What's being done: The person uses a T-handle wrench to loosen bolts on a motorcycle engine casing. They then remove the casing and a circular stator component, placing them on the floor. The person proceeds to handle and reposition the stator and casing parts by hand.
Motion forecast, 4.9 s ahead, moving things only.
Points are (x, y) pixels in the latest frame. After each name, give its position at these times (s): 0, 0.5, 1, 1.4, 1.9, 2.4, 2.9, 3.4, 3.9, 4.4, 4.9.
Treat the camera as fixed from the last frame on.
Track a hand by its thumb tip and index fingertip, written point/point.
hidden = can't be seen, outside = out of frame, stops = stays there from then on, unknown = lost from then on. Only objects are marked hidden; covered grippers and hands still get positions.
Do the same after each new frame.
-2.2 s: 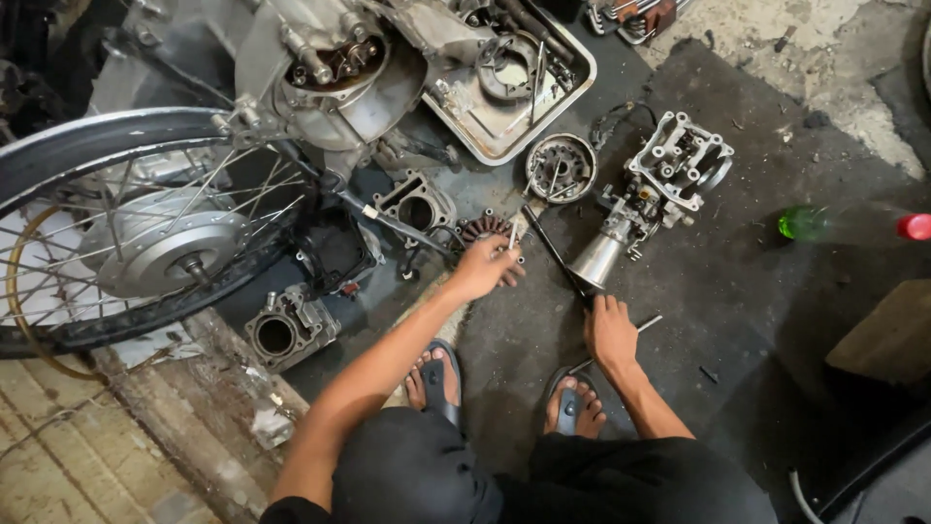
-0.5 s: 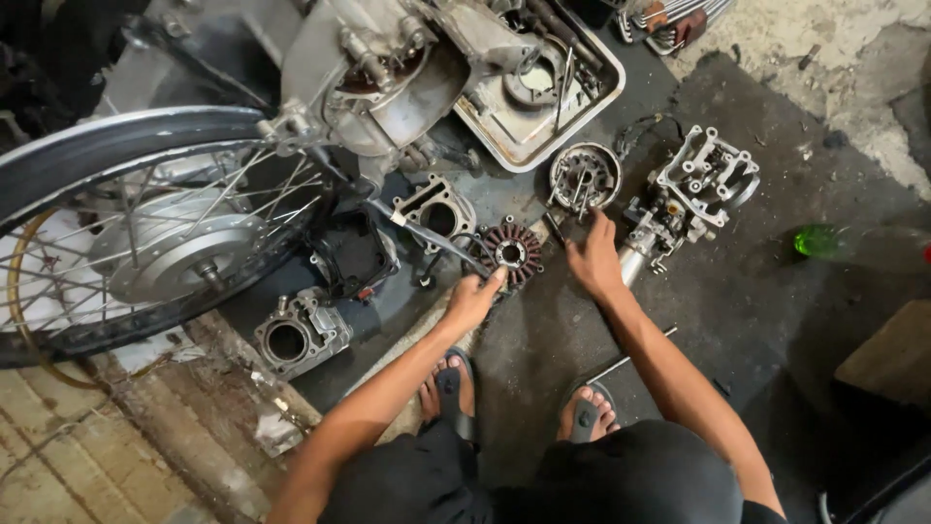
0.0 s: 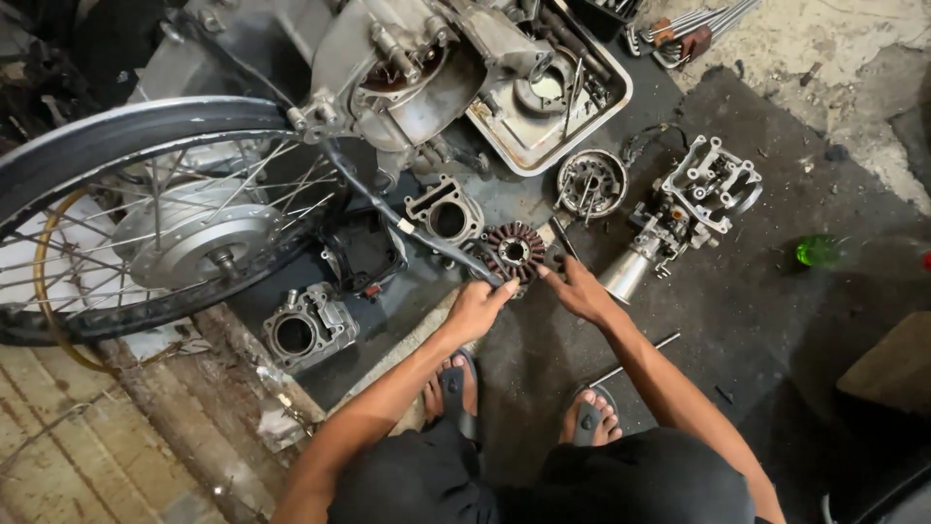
circular stator with mounting plate and cable: (514, 252) (509, 251) (520, 265) (574, 230) (579, 180) (549, 181) (537, 201) (480, 195) (457, 204) (450, 196) (432, 201)
left hand: (512, 288)/(502, 307) (519, 290)/(508, 317) (531, 302)/(524, 318) (513, 316)/(515, 319) (473, 206)/(463, 202) (486, 267)/(454, 220) (459, 189)/(463, 189) (429, 190)/(439, 177) (432, 211)/(437, 191) (373, 261)/(352, 220) (340, 285)/(348, 286)
right hand: (536, 268)/(554, 264) (518, 247)/(548, 260) (529, 253)/(543, 264) (608, 234)/(602, 223) (655, 169)/(618, 163) (599, 187)/(580, 184) (560, 220)/(551, 214) (546, 186)/(521, 175) (473, 195)/(504, 179) (510, 219)/(480, 198) (496, 240)/(485, 211)

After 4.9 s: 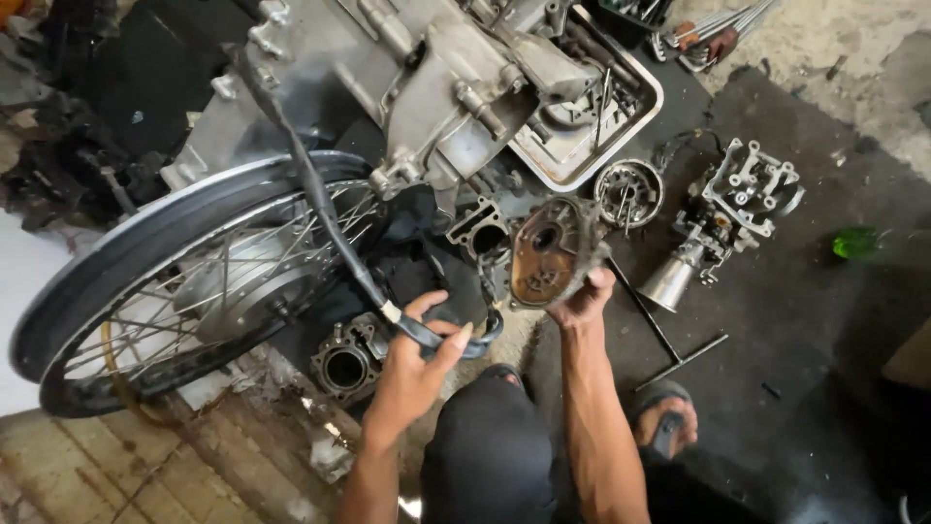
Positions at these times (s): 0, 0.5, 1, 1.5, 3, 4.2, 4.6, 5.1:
circular stator with mounting plate and cable: (556, 253) (546, 229) (573, 183) (546, 158) (555, 172) (613, 205) (561, 195) (553, 186)
left hand: (464, 341)/(464, 338) (444, 306)/(436, 281) (459, 283)/(438, 266) (454, 269)/(432, 261) (445, 259)/(428, 252) (567, 252)/(537, 242) (530, 279)/(507, 230) (505, 249)/(493, 245)
right hand: (592, 273)/(577, 245) (585, 218)/(546, 210) (592, 164)/(603, 145) (547, 141)/(575, 120) (586, 155)/(572, 157) (647, 201)/(584, 185) (610, 185)/(534, 184) (608, 168)/(516, 174)

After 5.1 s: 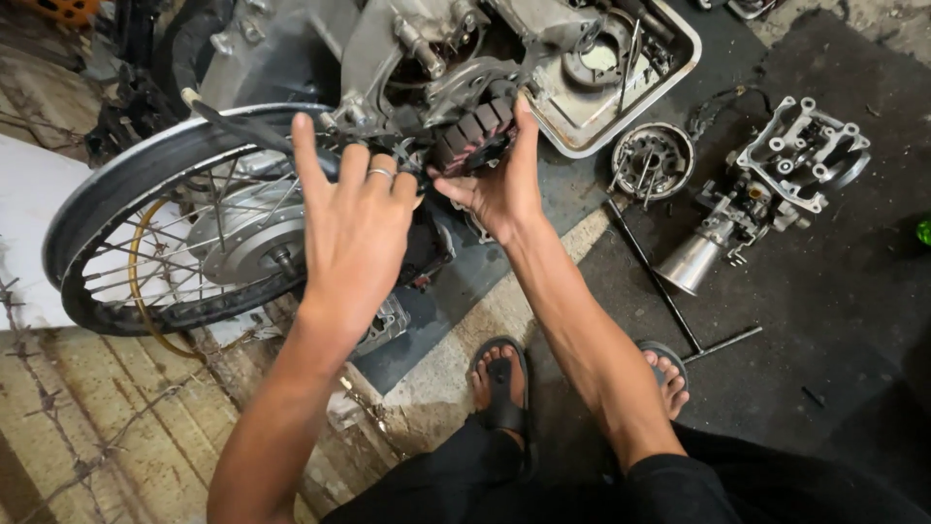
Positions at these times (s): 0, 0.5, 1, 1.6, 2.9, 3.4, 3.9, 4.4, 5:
circular stator with mounting plate and cable: (471, 124) (468, 112) (484, 127) (498, 153) (533, 168) (534, 196) (520, 173) (542, 163) (534, 157)
left hand: (409, 188)/(398, 184) (408, 193)/(388, 185) (410, 209)/(396, 197) (416, 223)/(408, 208) (428, 245)/(420, 218) (440, 250)/(429, 216) (449, 253)/(439, 216) (462, 231)/(449, 194) (464, 203)/(438, 161)
right hand: (527, 102)/(455, 116) (519, 90)/(462, 120) (536, 113)/(486, 142) (551, 140)/(500, 171) (566, 167)/(574, 165) (502, 199)/(599, 181) (462, 197)/(587, 153) (489, 181)/(609, 144) (478, 179)/(586, 132)

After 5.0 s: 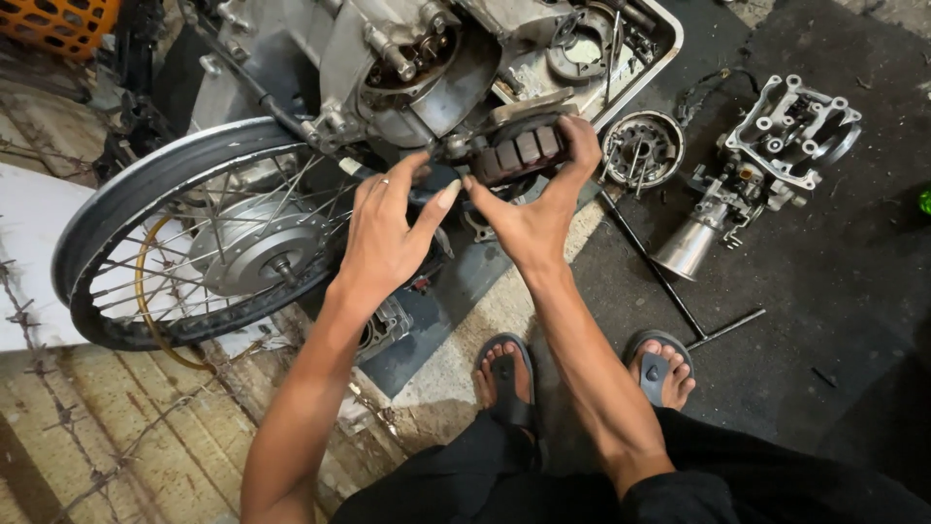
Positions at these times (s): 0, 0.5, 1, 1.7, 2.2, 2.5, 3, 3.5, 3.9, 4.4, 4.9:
circular stator with mounting plate and cable: (518, 146) (499, 147) (519, 141) (515, 133) (515, 131) (495, 110) (448, 108) (430, 105) (420, 99) (417, 100) (421, 93)
left hand: (452, 195)/(425, 157) (452, 168)/(445, 146) (422, 170)/(440, 156) (420, 170)/(427, 152) (450, 174)/(435, 156) (449, 199)/(436, 168) (425, 202)/(423, 167) (422, 195)/(423, 164) (426, 195)/(423, 160) (372, 162)/(372, 140) (338, 104)/(334, 75)
right hand: (466, 172)/(566, 117) (455, 185)/(539, 117) (472, 177)/(569, 108) (470, 173)/(557, 98) (474, 173)/(559, 97) (450, 159)/(533, 78) (434, 151)/(456, 62) (431, 136)/(431, 47) (425, 125)/(424, 48) (420, 133)/(425, 51) (414, 126)/(427, 52)

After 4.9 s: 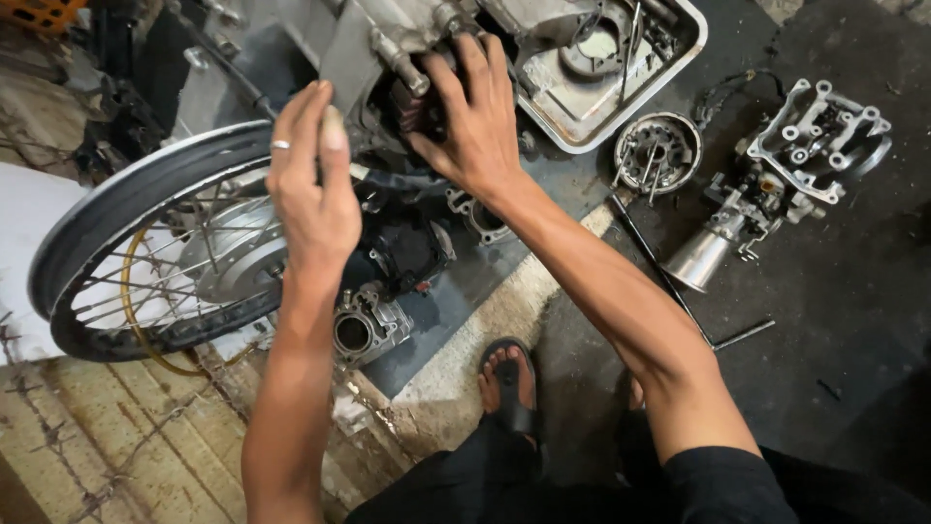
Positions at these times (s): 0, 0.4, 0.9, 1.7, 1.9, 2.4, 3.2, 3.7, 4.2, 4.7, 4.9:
circular stator with mounting plate and cable: (423, 99) (419, 98) (425, 103) (440, 90) (442, 91) (462, 114) (470, 106) (485, 122) (523, 141) (532, 181) (530, 184)
left hand: (337, 125)/(331, 89) (341, 122)/(329, 83) (375, 110)/(327, 86) (366, 116)/(326, 109) (362, 117)/(324, 105) (362, 117)/(326, 106) (362, 115)/(324, 103) (365, 115)/(325, 102) (372, 129)/(325, 89) (482, 199)/(458, 150) (485, 197)/(472, 154)
right hand: (415, 133)/(431, 57) (412, 132)/(429, 58) (408, 137)/(440, 59) (400, 141)/(483, 51) (398, 143)/(489, 53) (413, 152)/(509, 68) (425, 135)/(522, 76) (492, 121)/(509, 109) (549, 146)/(551, 119) (561, 176)/(570, 168) (544, 180)/(570, 167)

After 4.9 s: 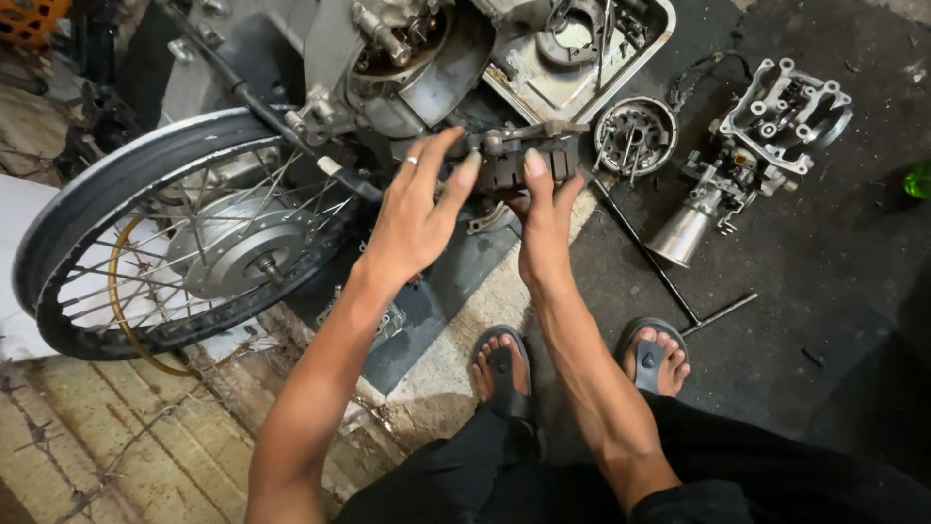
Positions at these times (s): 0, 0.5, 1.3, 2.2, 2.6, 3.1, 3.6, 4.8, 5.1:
circular stator with mounting plate and cable: (518, 160) (534, 149) (505, 147) (488, 128) (501, 133) (556, 139) (558, 144) (479, 136) (465, 146)
left hand: (475, 169)/(461, 129) (457, 187)/(441, 126) (465, 235)/(438, 205) (414, 216)/(415, 217) (455, 224)/(438, 204) (450, 217)/(431, 204) (456, 219)/(439, 201) (463, 191)/(424, 131) (462, 177)/(405, 114)
right hand: (531, 154)/(556, 147) (599, 125)/(547, 139) (575, 133)/(488, 167) (554, 111)/(476, 156) (567, 112)/(500, 140) (628, 141)/(515, 144) (633, 160)/(530, 156) (436, 192)/(542, 92) (504, 171)/(530, 113)

